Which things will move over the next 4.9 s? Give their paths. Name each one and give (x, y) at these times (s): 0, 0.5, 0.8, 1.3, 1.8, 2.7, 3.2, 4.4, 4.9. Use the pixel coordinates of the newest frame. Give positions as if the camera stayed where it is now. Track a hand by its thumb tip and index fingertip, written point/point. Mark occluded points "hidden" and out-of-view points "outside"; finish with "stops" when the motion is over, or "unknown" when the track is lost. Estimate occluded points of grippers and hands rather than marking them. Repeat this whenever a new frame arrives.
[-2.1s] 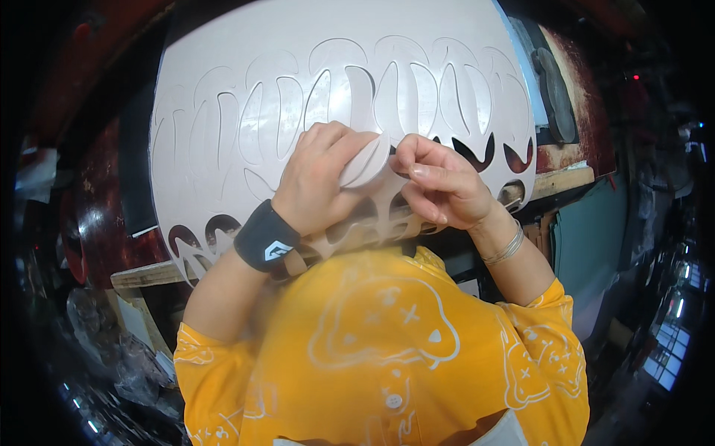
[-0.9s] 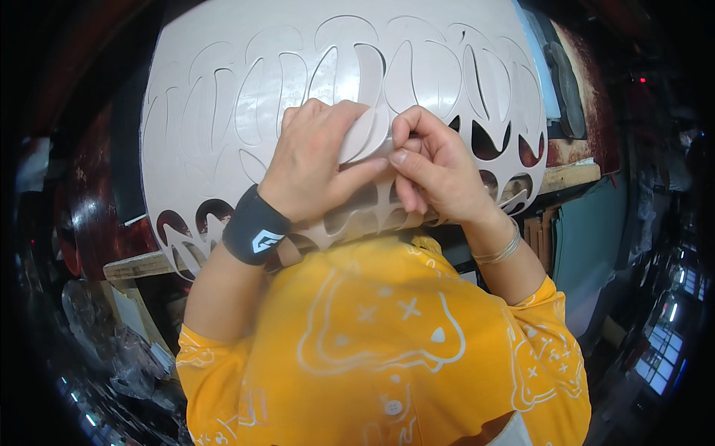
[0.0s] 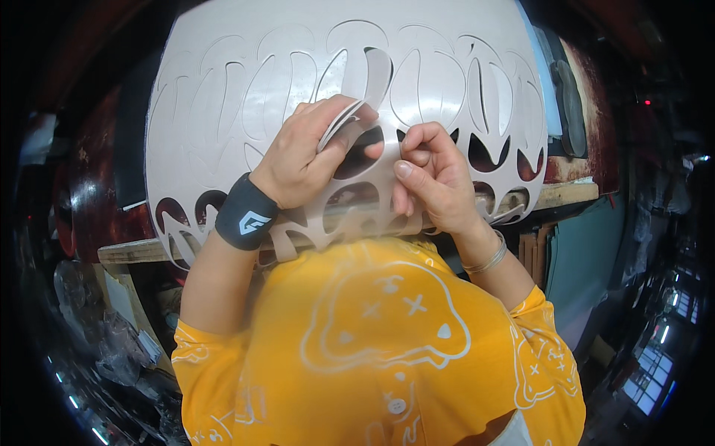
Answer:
large pale pink die-cut sheet: (346, 69) (354, 64) (316, 61) (302, 66) (315, 68) (266, 74) (231, 79) (231, 75) (290, 67)
stack of pale V-shaped cutouts: (341, 124) (99, 115) (253, 135) (291, 151) (250, 132) (136, 151) (172, 164) (192, 149) (97, 274)
left hand: (338, 144)/(356, 113) (93, 110)/(91, 99) (222, 149)/(234, 117) (291, 159)/(290, 126) (263, 136)/(261, 114) (141, 143)/(145, 132) (192, 168)/(176, 149) (195, 155)/(187, 148) (80, 275)/(84, 263)
right hand: (399, 165)/(404, 146) (409, 169)/(407, 156) (380, 219)/(365, 193) (332, 161)/(323, 148) (337, 179)/(335, 163) (258, 173)/(256, 158) (188, 166)/(188, 167) (189, 154)/(171, 121) (207, 129)/(191, 99)

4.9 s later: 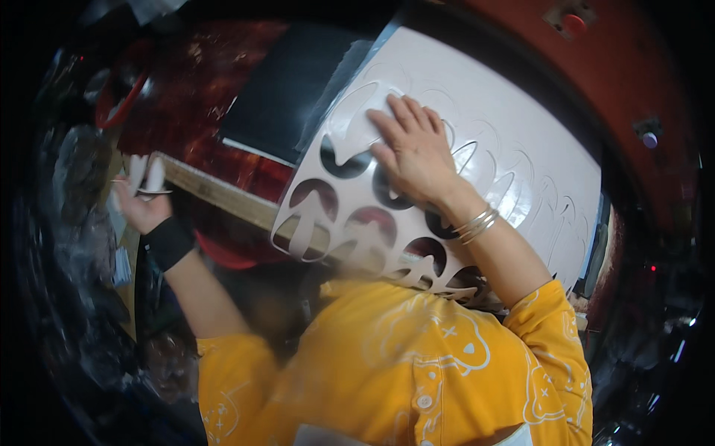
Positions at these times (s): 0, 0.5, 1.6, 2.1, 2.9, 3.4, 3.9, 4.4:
large pale pink die-cut sheet: (475, 156) (454, 154) (486, 161) (489, 164) (482, 158) (478, 162) (489, 165) (492, 157)
stack of pale V-shaped cutouts: (145, 176) (192, 216) hidden hidden hidden hidden hidden hidden
bunch of pale crescent and leaf-shaped cutouts: hidden hidden hidden hidden (288, 245) (478, 75) (449, 117) (438, 149)
left hand: (125, 161)/(137, 153) (188, 197)/(179, 197) (362, 91)/(379, 102) (367, 83)/(356, 105) (390, 86)/(398, 95) (358, 65)/(399, 87) (356, 48)/(408, 71) (333, 84)/(417, 129)
right hand: (379, 145)/(378, 109) (389, 147)/(385, 115) (371, 107)/(390, 103) (416, 128)/(421, 125) (298, 252)/(310, 239) (474, 74)/(472, 84) (449, 132)/(453, 114) (438, 161)/(454, 156)

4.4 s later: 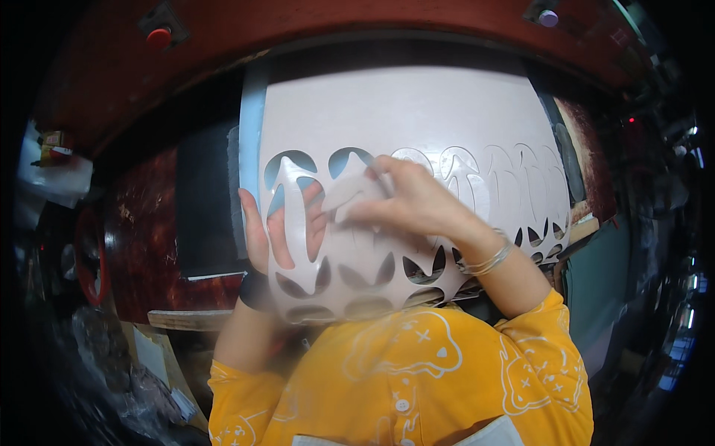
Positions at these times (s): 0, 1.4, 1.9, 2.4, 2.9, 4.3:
large pale pink die-cut sheet: (408, 162) (415, 157) (426, 161) (433, 159) (441, 154) (450, 167)
bunch of pale crescent and leaf-shaped cutouts: (352, 194) (422, 203) (407, 210) (422, 159) (438, 216) (542, 213)
left hand: (236, 193)/(325, 185) (325, 199)/(378, 200) (331, 195)/(366, 193) (317, 161)/(383, 182) (314, 178)/(389, 185) (446, 236)/(458, 226)
right hand: (355, 210)/(372, 185) (414, 209)/(405, 202) (395, 231)/(400, 190) (424, 169)/(420, 151) (435, 212)/(427, 178) (543, 207)/(528, 162)

